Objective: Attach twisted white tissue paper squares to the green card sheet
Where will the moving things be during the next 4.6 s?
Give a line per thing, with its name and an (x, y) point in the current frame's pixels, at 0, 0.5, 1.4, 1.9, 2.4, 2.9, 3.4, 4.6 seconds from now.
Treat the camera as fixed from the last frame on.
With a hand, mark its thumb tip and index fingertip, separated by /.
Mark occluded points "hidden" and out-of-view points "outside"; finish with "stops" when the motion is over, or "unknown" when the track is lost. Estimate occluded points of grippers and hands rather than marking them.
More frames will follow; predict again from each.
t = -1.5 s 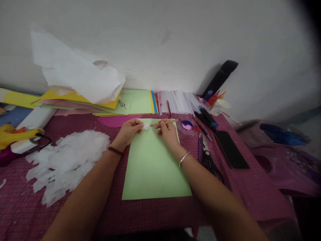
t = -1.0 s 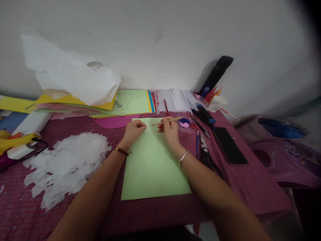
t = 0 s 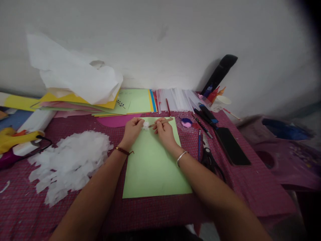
thin wooden stick: (160, 123) (164, 122) (162, 124) (162, 123) (168, 120) (164, 122) (163, 123) (160, 124)
white tissue paper square: hidden hidden hidden hidden hidden (96, 139) (117, 137) hidden
left hand: (144, 121)/(145, 124) (142, 121)/(142, 122) (110, 128)/(106, 130) (114, 133)/(112, 135) (108, 143)/(107, 145) (105, 137)/(104, 140) (115, 130)/(113, 133) (124, 126)/(122, 128)
right hand: (158, 121)/(155, 124) (163, 119)/(160, 122) (160, 121)/(158, 123) (159, 120)/(157, 122) (165, 117)/(164, 120) (161, 118)/(160, 121) (161, 119)/(159, 122) (155, 122)/(155, 124)

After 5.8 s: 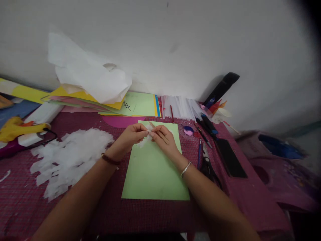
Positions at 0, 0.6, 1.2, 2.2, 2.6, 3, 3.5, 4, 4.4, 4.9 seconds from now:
thin wooden stick: (156, 130) (164, 126) (164, 128) (166, 130) (170, 128) (153, 136) (152, 136) (162, 128) (161, 128) (164, 127)
white tissue paper square: (149, 134) (156, 130) (154, 131) (154, 133) (152, 134) (133, 124) (136, 126) (138, 126) (139, 128) (149, 127)
left hand: (150, 132)/(146, 134) (155, 138)/(153, 129) (154, 132)/(150, 131) (155, 136)/(152, 136) (154, 134)/(150, 138) (135, 124)/(133, 128) (137, 126)/(134, 127) (138, 126)/(134, 126) (139, 126)/(136, 128) (145, 130)/(145, 132)
right hand: (153, 132)/(154, 133) (160, 129)/(163, 129) (158, 129)/(161, 130) (158, 130)/(162, 131) (162, 127)/(166, 128) (167, 121)/(162, 127) (152, 131)/(152, 133) (163, 124)/(161, 127) (161, 125)/(159, 128) (164, 124)/(161, 126)

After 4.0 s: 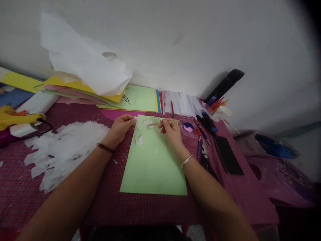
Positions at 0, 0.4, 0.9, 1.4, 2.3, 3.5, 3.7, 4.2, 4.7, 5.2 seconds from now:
thin wooden stick: (162, 123) (161, 124) (164, 123) (161, 124) (165, 123) (160, 124) (160, 124) (163, 124) (163, 125) (157, 130)
white tissue paper square: (137, 120) (139, 122) (149, 122) (149, 122) (147, 123) (147, 125) stops
left hand: (138, 120)/(134, 121) (139, 121)/(136, 122) (145, 125)/(145, 127) (146, 124)/(145, 125) (138, 123)/(138, 123) (143, 129)/(142, 130) (145, 129)/(144, 131) (146, 126)/(145, 128) (146, 127)/(144, 128) (145, 124)/(145, 125)
right hand: (164, 120)/(162, 123) (162, 120)/(160, 123) (165, 119)/(162, 122) (161, 122)/(158, 124) (166, 120)/(163, 124) (163, 118)/(162, 122) (162, 118)/(163, 122) (166, 117)/(165, 122) (162, 121)/(161, 125) (153, 128)/(152, 131)

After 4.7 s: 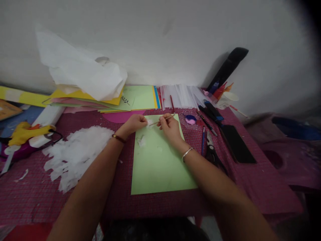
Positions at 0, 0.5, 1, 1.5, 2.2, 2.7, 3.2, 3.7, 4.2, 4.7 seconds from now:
thin wooden stick: (161, 120) (156, 127) (164, 118) (164, 119) (154, 125) (151, 125) stops
white tissue paper square: hidden hidden hidden (142, 144) (141, 138) (141, 133) (145, 138) (145, 135) stops
left hand: (146, 125)/(145, 127) (145, 122)/(145, 123) (145, 121)/(144, 122) (138, 140)/(142, 137) (144, 138)/(141, 137) (143, 137)/(137, 137) (145, 144)/(144, 141) (143, 137)/(143, 138) (143, 141)/(141, 141) (145, 136)/(142, 140)
right hand: (160, 117)/(161, 121) (152, 126)/(152, 128) (167, 112)/(166, 116) (168, 110)/(164, 116) (155, 131)/(149, 129) (152, 137)/(148, 131) (149, 134)/(150, 131) (148, 134)/(150, 129) (145, 136)/(149, 133) (146, 136)/(150, 131)

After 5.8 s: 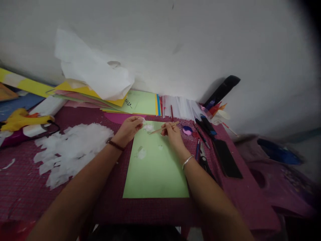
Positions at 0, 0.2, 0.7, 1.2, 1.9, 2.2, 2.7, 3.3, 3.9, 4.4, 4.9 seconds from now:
thin wooden stick: (164, 129) (165, 127) (164, 127) (164, 127) (168, 126) (163, 128) (164, 127) (165, 127) (157, 130) (164, 128) (167, 125)
white tissue paper square: (143, 123) (141, 122) (143, 124) (146, 126) (146, 126) (147, 127) (148, 127) (149, 127) (149, 127) (150, 128) hidden
left hand: (144, 120)/(142, 120) (142, 122)/(139, 122) (143, 123)/(139, 124) (146, 126)/(142, 126) (147, 126)/(142, 126) (147, 126)/(142, 126) (147, 129)/(145, 130) (148, 130)/(146, 130) (145, 130)/(145, 128) (148, 126)/(145, 130) (153, 137)/(151, 138)
right hand: (165, 122)/(162, 127) (166, 122)/(163, 127) (166, 122)/(163, 126) (166, 122)/(163, 126) (171, 121)/(167, 125) (166, 122)/(163, 127) (167, 121)/(164, 125) (169, 121)/(165, 125) (157, 128)/(153, 131) (166, 123)/(162, 128) (172, 119)/(168, 123)

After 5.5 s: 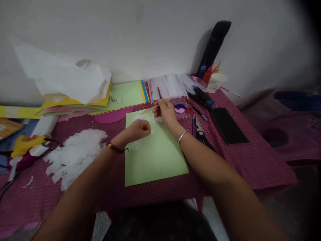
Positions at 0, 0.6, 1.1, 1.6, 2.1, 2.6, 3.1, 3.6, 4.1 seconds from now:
thin wooden stick: (156, 106) (149, 115) (150, 113) (148, 114) (142, 119) (145, 116) (152, 113) (139, 114) (140, 112)
white tissue paper square: (132, 130) (130, 117) (136, 118) (137, 118) (137, 118) (136, 118) (135, 119) hidden hidden
white tissue paper square: (135, 147) (135, 147) (135, 147) (135, 147) (135, 147) (135, 147) (135, 147) (131, 122) (132, 121)
left hand: (148, 132)/(148, 133) (131, 119)/(127, 118) (134, 123)/(135, 123) (135, 123)/(134, 120) (135, 120)/(133, 120) (133, 121)/(132, 121) (135, 138)/(134, 137) (129, 120)/(125, 124) (129, 118)/(127, 121)
right hand: (158, 96)/(155, 104) (147, 110)/(147, 114) (148, 108)/(149, 112) (148, 109)/(148, 114) (141, 117)/(141, 121) (145, 113)/(144, 117) (154, 107)/(152, 111) (136, 115)/(139, 117) (137, 119)/(143, 117)

